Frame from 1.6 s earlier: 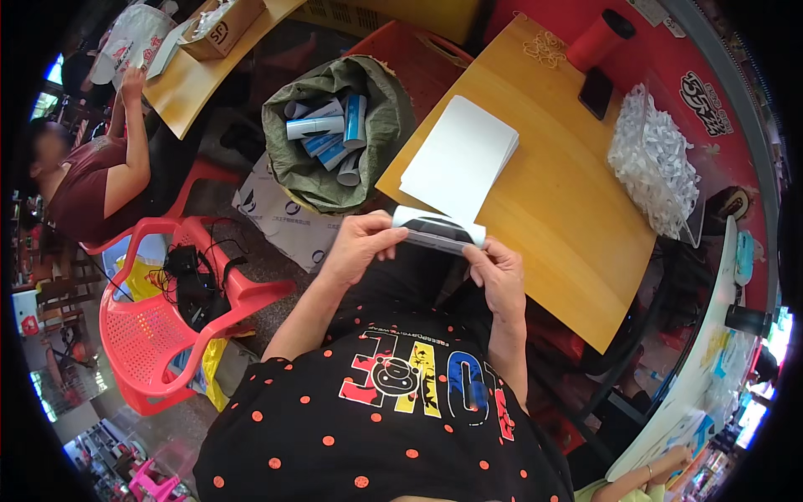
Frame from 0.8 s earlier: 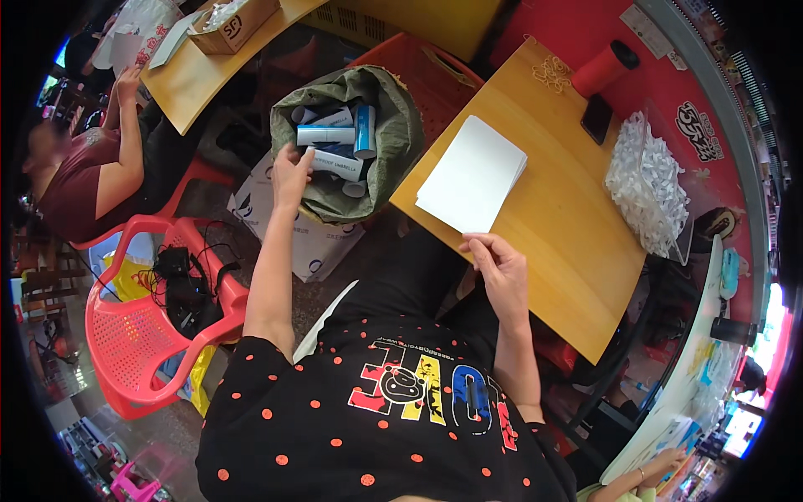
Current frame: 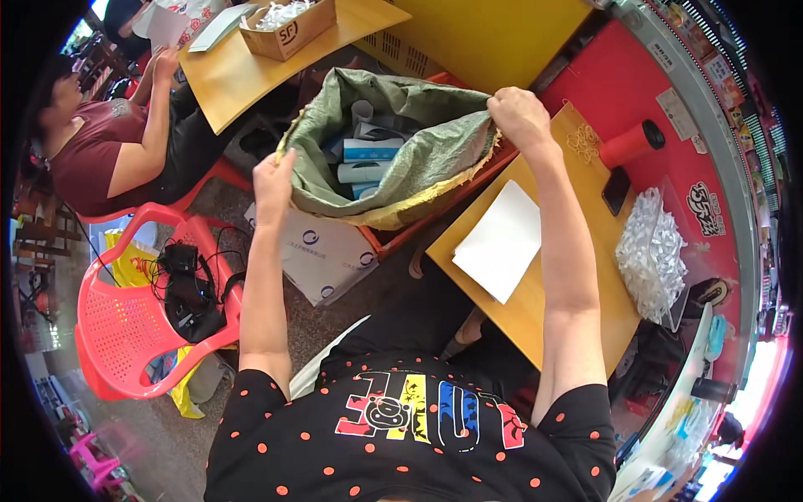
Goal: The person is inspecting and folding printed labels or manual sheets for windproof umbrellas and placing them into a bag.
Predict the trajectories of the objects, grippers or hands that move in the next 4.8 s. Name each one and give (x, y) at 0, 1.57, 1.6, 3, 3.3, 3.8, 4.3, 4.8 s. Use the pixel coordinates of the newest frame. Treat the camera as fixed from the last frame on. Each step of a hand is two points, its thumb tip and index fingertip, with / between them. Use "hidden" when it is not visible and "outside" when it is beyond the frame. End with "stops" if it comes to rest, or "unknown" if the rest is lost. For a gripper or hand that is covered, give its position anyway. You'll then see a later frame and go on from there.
green and yellow woven sack: (386, 148) (413, 170) (412, 169) (407, 151) (413, 130) (421, 158) (424, 145) (417, 146)
left hand: (293, 148)/(300, 161) (384, 183)/(382, 152) (372, 159)/(359, 125) (349, 173)/(346, 148) (339, 154)/(325, 121) (356, 185)/(348, 170) (395, 163)/(405, 159) (392, 93)/(401, 84)
right hand: (497, 99)/(499, 110) (440, 98)/(460, 68) (440, 105)/(464, 67) (460, 97)/(465, 69) (497, 69)/(497, 39) (489, 101)/(490, 78) (436, 152)/(419, 147) (472, 203)/(480, 198)

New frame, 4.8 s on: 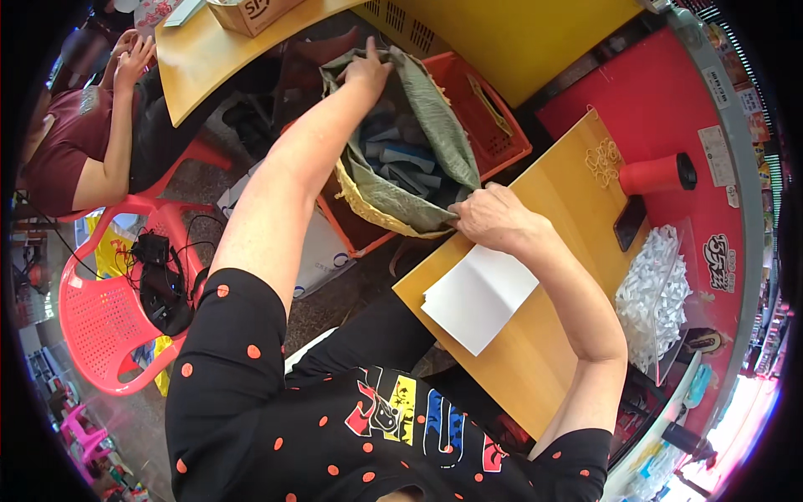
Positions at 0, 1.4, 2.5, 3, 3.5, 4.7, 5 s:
white-backed umbrella label sheet: (478, 297) (478, 297) (424, 403) (467, 398) (495, 377) (489, 364) (484, 361)
left hand: (377, 76)/(389, 66) (376, 241)/(383, 225) (413, 384)/(432, 357) (444, 416)/(464, 422) (468, 386)/(473, 380) (473, 364)/(479, 362) (473, 359)/(478, 356)
right hand: (455, 224)/(466, 216) (468, 342)/(496, 309) (452, 450)/(456, 450) (500, 399)/(496, 395) (519, 394)/(523, 393) (513, 378)/(519, 376) (508, 377)/(511, 376)

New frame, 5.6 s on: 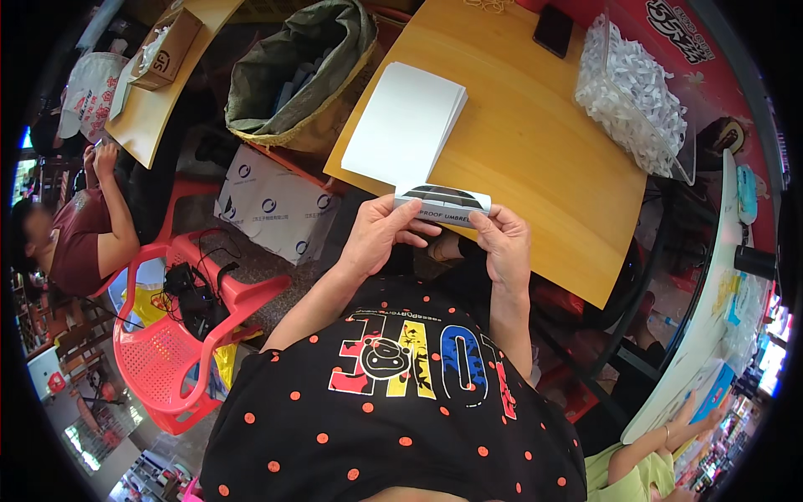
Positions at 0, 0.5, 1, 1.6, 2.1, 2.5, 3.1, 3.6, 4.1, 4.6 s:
white-backed umbrella label sheet: (442, 206) (440, 204) (428, 201) (455, 188) (449, 192) (449, 196) (454, 206) (444, 202) (449, 210) (459, 202)
left hand: (415, 200)/(430, 201) (424, 214)/(432, 206) (416, 220)/(421, 205) (446, 213)/(449, 194) (443, 214)/(446, 197) (435, 219)/(441, 202) (435, 228)/(446, 214) (419, 226)/(431, 210) (424, 230)/(437, 217) (427, 223)/(440, 214)
right hand: (476, 213)/(472, 208) (475, 213)/(471, 204) (474, 225)/(477, 221) (495, 214)/(498, 206) (490, 214)/(495, 207) (505, 208)/(500, 203) (492, 219)/(492, 216) (497, 217)/(497, 218) (482, 217)/(479, 214) (470, 297)/(474, 298)

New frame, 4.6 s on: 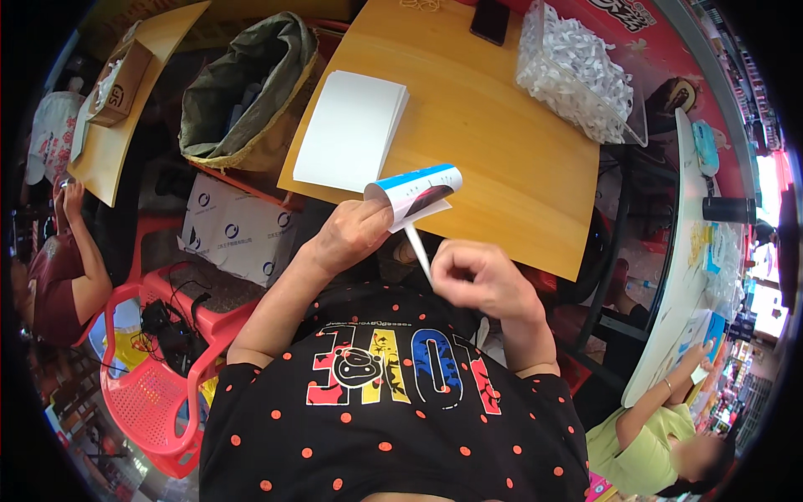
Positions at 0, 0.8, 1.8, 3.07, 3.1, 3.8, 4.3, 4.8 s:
white-backed umbrella label sheet: (413, 196) (376, 177) (401, 189) hidden hidden hidden hidden hidden
white-backed umbrella label sheet: (350, 131) (350, 131) (350, 131) (350, 131) (350, 131) (339, 229) (374, 230) (386, 198)
left hand: (384, 222)/(395, 210) (354, 183)/(362, 174) (383, 197)/(391, 191) (219, 134)/(215, 126) (226, 142)/(223, 131) (297, 197)/(322, 197) (346, 246)/(372, 235) (327, 224)/(335, 208)
right hand: (435, 285)/(440, 285) (559, 115)/(560, 108) (424, 198)/(423, 181) (374, 192)/(367, 169) (376, 193)/(368, 172) (399, 264)/(386, 254) (424, 209)/(414, 210) (432, 201)/(430, 196)

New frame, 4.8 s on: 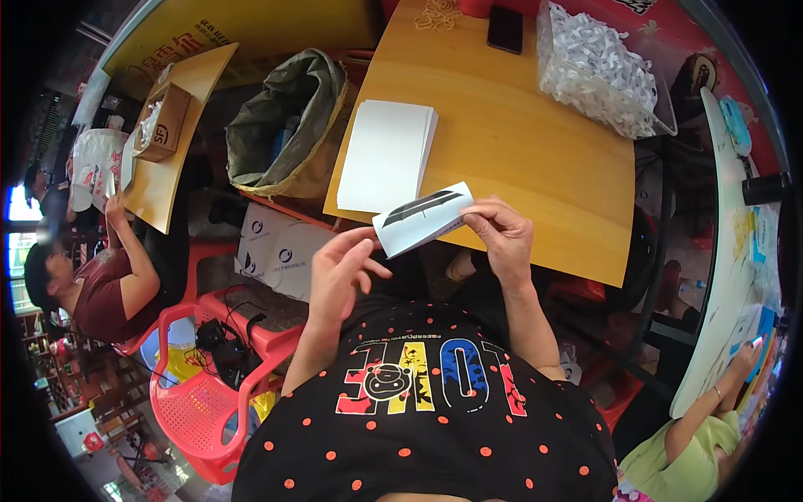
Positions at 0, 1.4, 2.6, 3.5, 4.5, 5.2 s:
white-backed umbrella label sheet: (423, 218) (414, 225) (411, 227) (415, 223) (421, 235) (428, 215)
left hand: (368, 245)/(376, 230) (382, 232)/(397, 229) (391, 247)/(402, 235) (402, 253)/(405, 237) (400, 268)/(402, 254) (407, 236)/(413, 222)
right hand: (466, 218)/(463, 213) (452, 216)/(449, 214) (460, 244)/(459, 232) (460, 237)/(461, 229) (463, 236)/(462, 235) (633, 128)/(626, 132)

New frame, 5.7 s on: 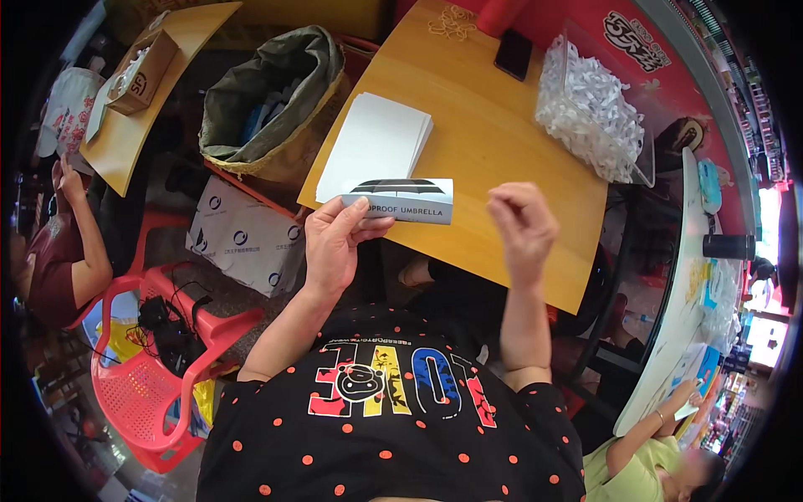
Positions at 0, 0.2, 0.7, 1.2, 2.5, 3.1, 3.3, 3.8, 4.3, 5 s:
white-backed umbrella label sheet: (398, 201) (405, 199) (409, 199) (406, 201) (418, 209) (393, 227) (375, 228) (251, 102) hidden hidden
white-backed umbrella label sheet: (375, 143) (375, 143) (375, 143) (375, 143) (375, 143) (375, 143) (375, 143) (375, 143) (372, 154) (382, 243)
left hand: (358, 200)/(373, 197) (368, 199)/(384, 198) (375, 204)/(392, 199) (376, 205)/(391, 202) (401, 204)/(405, 211) (355, 218)/(355, 228) (332, 221)/(335, 230) (251, 177)/(249, 165) (279, 204)/(289, 201) (357, 238)/(380, 215)
right hand: (493, 199)/(499, 198) (456, 216)/(464, 209) (463, 202)/(463, 206) (457, 203)/(459, 205) (450, 215)/(445, 208) (439, 224)/(428, 224) (432, 220)/(420, 221) (389, 217)/(389, 195) (397, 217)/(394, 209) (441, 256)/(442, 252)

